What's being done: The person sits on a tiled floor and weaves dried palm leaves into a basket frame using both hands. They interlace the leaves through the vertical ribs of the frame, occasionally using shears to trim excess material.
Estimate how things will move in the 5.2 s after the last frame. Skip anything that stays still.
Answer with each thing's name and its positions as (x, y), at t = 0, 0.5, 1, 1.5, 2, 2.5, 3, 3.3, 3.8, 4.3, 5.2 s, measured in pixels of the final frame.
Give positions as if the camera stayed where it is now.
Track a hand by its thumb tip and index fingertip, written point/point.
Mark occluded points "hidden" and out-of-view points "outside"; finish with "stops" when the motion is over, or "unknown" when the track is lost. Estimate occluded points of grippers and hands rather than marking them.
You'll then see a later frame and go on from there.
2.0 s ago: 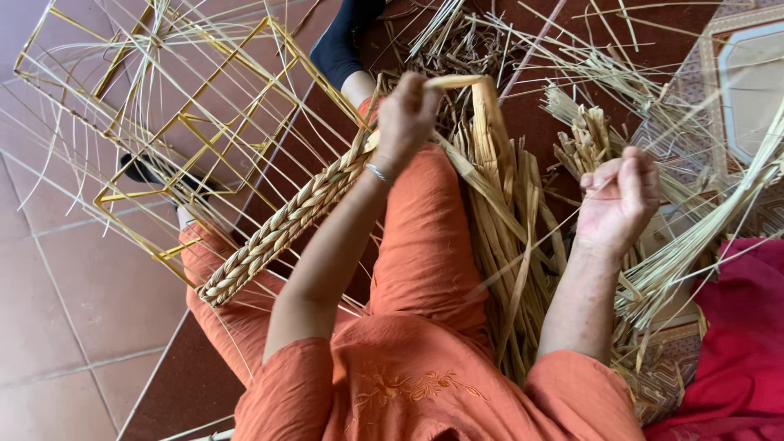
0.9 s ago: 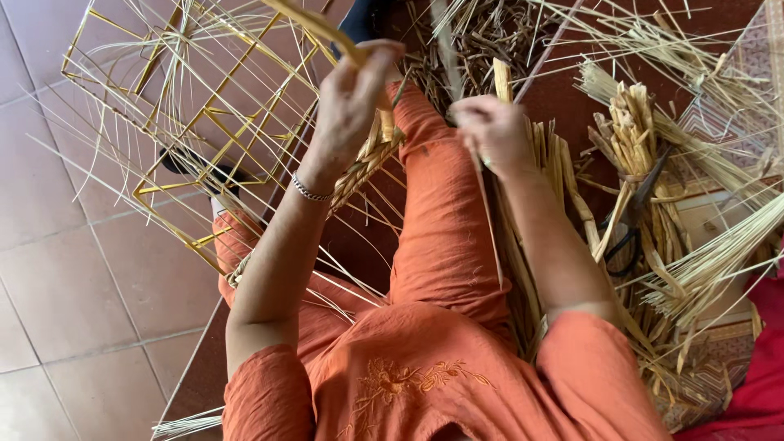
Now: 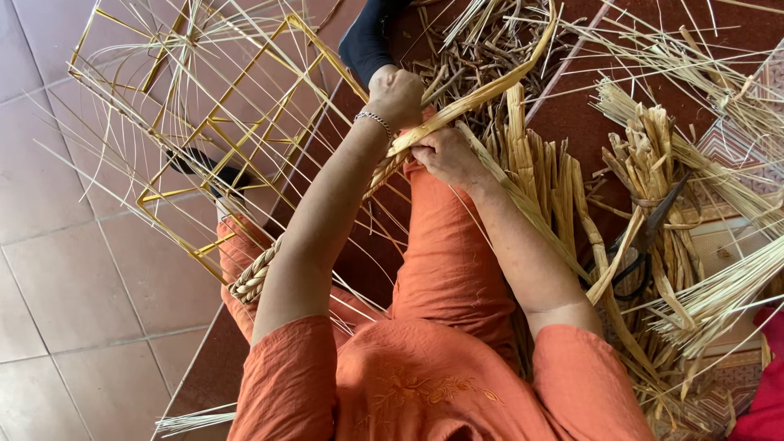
yellow wire basket frame with woven band: (245, 135) (224, 154) (209, 171) (210, 173) (225, 165) (207, 170) (239, 172) (239, 176) (241, 172) (241, 171) (238, 159)
long dried leaf strip: (478, 97) (457, 108) (424, 71) (371, 45) (360, 58) (300, 96) (214, 258) (184, 325) (191, 332) (177, 345) (220, 342)
left hand: (412, 115)/(411, 99) (396, 120)/(394, 125) (372, 151)/(376, 151) (392, 168)/(390, 161) (378, 118)/(357, 113) (361, 157)/(369, 149) (304, 252)/(304, 244) (243, 281)/(258, 283) (318, 253)/(320, 242) (369, 138)/(369, 140) (344, 174)/(343, 173)
right hand: (415, 146)/(405, 141) (408, 160)/(404, 152) (400, 119)/(408, 126) (398, 113)/(401, 107) (389, 105)/(385, 128) (378, 126)/(384, 114) (384, 120)/(395, 110) (388, 115)/(389, 115) (382, 139)/(375, 133) (381, 145)/(372, 137) (393, 114)/(391, 101)

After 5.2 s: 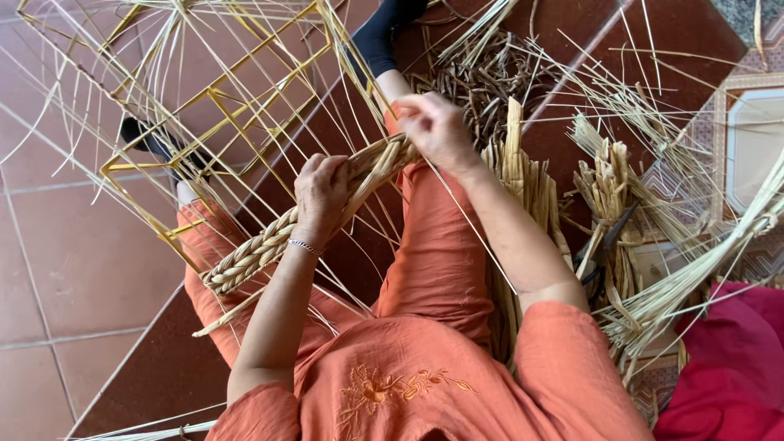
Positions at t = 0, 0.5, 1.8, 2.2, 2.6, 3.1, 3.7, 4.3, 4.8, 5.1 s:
yellow wire basket frame with woven band: (239, 129) (243, 125) (246, 129) (264, 130) (252, 130) (252, 137) (242, 135) (252, 136) (246, 137) (253, 141)
long dried leaf strip: (263, 292) (279, 261) (279, 261) (282, 244) (298, 210) (218, 281) (274, 158) (237, 83) (160, 139) (213, 225)
long dried leaf strip: (512, 147) (514, 132) hidden hidden (252, 199) (224, 236) (184, 259) (216, 249) (236, 264) (242, 266)
left hand: (347, 162)/(345, 162) (367, 155)/(359, 137) unknown
right hand: (407, 112)/(407, 100) (512, 101)/(524, 100) (402, 181)/(392, 171) (404, 113)/(403, 111) (398, 130)/(400, 126) (397, 132)/(401, 127) (385, 142)/(373, 133) (388, 133)/(380, 128) (379, 148)/(375, 147) (373, 129)/(379, 132)

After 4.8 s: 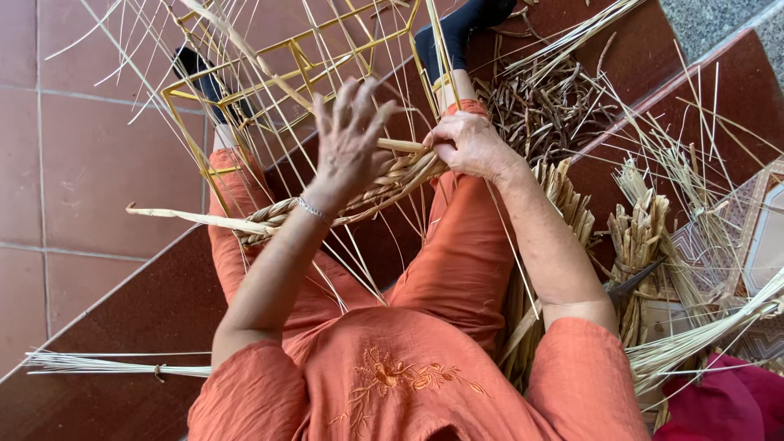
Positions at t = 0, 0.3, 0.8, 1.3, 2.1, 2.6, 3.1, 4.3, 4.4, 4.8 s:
yellow wire basket frame with woven band: (306, 104) (309, 109) (308, 110) (317, 108) (314, 105) (313, 105) (316, 110) stops
long dried leaf strip: (288, 88) (298, 190) (312, 190) (295, 190) (265, 189) (264, 188) (284, 226) (291, 254) (290, 247) (340, 146)
long dried leaf strip: (263, 228) (268, 232) (308, 229) (270, 162) (299, 137) (304, 115) (264, 184) (276, 207) (288, 192) (257, 206)
left hand: (394, 159)/(387, 128) (369, 195)/(369, 190) (301, 207)/(273, 182) (317, 160)/(322, 160) (392, 138)/(399, 135) (392, 137)/(398, 140) (364, 160)/(352, 155) (390, 191)/(379, 169) (385, 220)/(373, 200) (330, 150)/(328, 152)
right hand: (430, 149)/(426, 147) (429, 128)/(433, 134) (419, 128)/(422, 124) (420, 149)/(419, 142) (423, 143)/(421, 138) (426, 142)/(419, 133) (416, 148)/(417, 147) (411, 136)/(420, 105) (412, 134)/(408, 111) (407, 154)/(400, 146)

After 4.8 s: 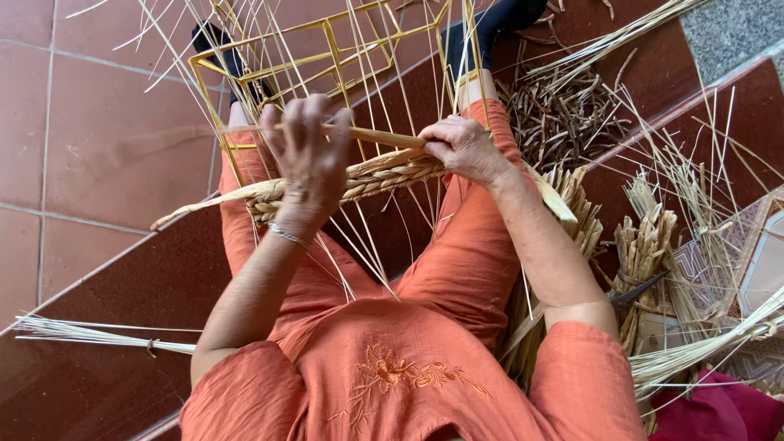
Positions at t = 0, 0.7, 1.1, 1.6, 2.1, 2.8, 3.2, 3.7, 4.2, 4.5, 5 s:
long dried leaf strip: (361, 132) (293, 124) (281, 183) (333, 174) (253, 196) (368, 242) (360, 257) (357, 261) (380, 207) (246, 148) (308, 87)
long dried leaf strip: (270, 186) (289, 225) (274, 223) (251, 212) (297, 135) (276, 120) (266, 156) (218, 217) (271, 164) (244, 170) (271, 185)
left hand: (353, 136)/(349, 137) (392, 148)/(404, 150) (362, 160)/(358, 161) (335, 180)/(319, 186) (386, 158)/(387, 154) (395, 167)/(405, 164) (355, 158)/(345, 158) (307, 192)/(283, 182) (373, 220)/(363, 204) (318, 149)/(321, 142) (376, 127)/(378, 134)
right hand: (426, 147)/(420, 138) (421, 135)/(419, 134) (417, 133)/(422, 138) (419, 147)/(406, 136) (415, 141)/(411, 137) (405, 141)/(406, 137) (402, 145)/(405, 146) (406, 134)/(408, 140) (400, 134)/(397, 125) (395, 149)/(388, 140) (401, 137)/(397, 131)

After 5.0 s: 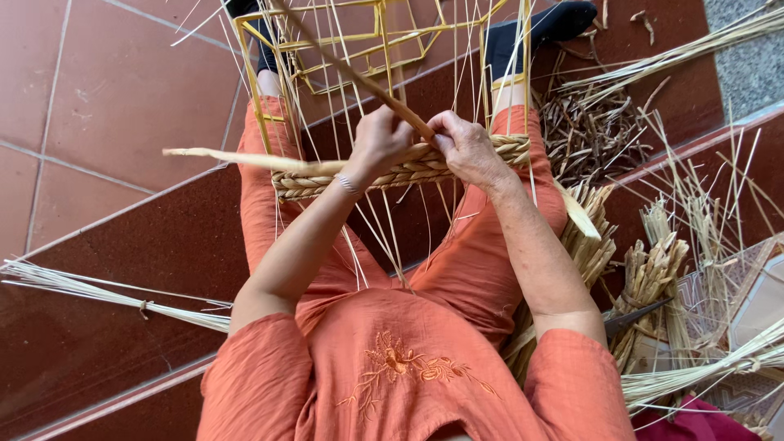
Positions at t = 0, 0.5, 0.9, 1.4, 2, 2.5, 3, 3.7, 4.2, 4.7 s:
yellow wire basket frame with woven band: (390, 80) (394, 87) (398, 87) (397, 80) (397, 81) (404, 85) (390, 87) (397, 89) (403, 89) (406, 92)
long dried leaf strip: (349, 71) (297, 159) (362, 165) (236, 190) (285, 184) (352, 183) (333, 192) (325, 205) (309, 110) (356, 120)
long dried leaf strip: (294, 165) (338, 216) (284, 218) (213, 90) (405, 43) (374, 89) (329, 70) (211, 202) (273, 178) (294, 210)
left hand: (408, 122)/(408, 130) (371, 151)/(360, 140) (372, 202)/(359, 181) (334, 130)/(307, 100) (395, 113)/(381, 100) (345, 148)/(343, 155) (304, 148)/(304, 161) (302, 180)/(311, 185) (357, 151)/(355, 147) (381, 149)/(384, 151)
right hand: (434, 136)/(430, 130) (419, 146)/(420, 143) (416, 133)/(426, 111) (412, 138)/(413, 127) (411, 139)/(403, 128) (425, 134)/(421, 121) (531, 127)/(535, 120) (491, 132)/(494, 121) (401, 145)/(397, 141) (399, 142)/(394, 137)

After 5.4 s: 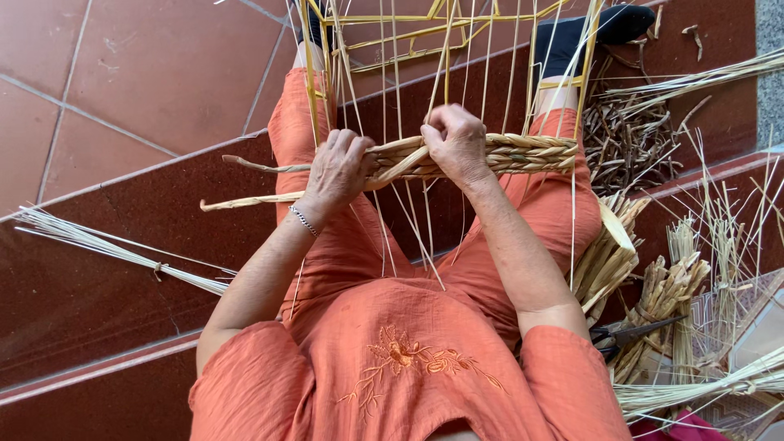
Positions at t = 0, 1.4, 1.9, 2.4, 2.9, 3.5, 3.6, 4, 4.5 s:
yellow wire basket frame with woven band: (443, 76) (440, 74) (445, 75) (440, 78) (444, 76) (477, 80) (475, 76) (410, 55) (441, 55)
long dried leaf strip: (306, 167) (371, 175) (353, 206) (327, 84) (362, 73) (294, 147) (288, 161) (311, 150) (331, 149)
long dried leaf strip: (300, 196) (274, 114) (278, 184) (274, 180) (273, 201) (366, 212) stops
dried leaf strip with pale cut end: (616, 228) (616, 228) (616, 228) (616, 228) (616, 228) (616, 228) (616, 228) (649, 180) (687, 198)
left hand: (377, 164)/(369, 153) (373, 146)/(370, 117) (361, 194)/(356, 151) (367, 125)/(365, 97) (394, 131)/(391, 120) (367, 144)/(350, 140) (357, 138)/(336, 134) (308, 136)/(289, 135) (346, 130)/(337, 125)
right hand: (427, 125)/(431, 122) (406, 139)/(402, 138) (406, 125)/(413, 98) (400, 138)/(394, 131) (406, 126)/(401, 121) (407, 126)/(412, 117) (413, 123)/(419, 98) (640, 164)/(634, 165) (676, 212)/(669, 205)

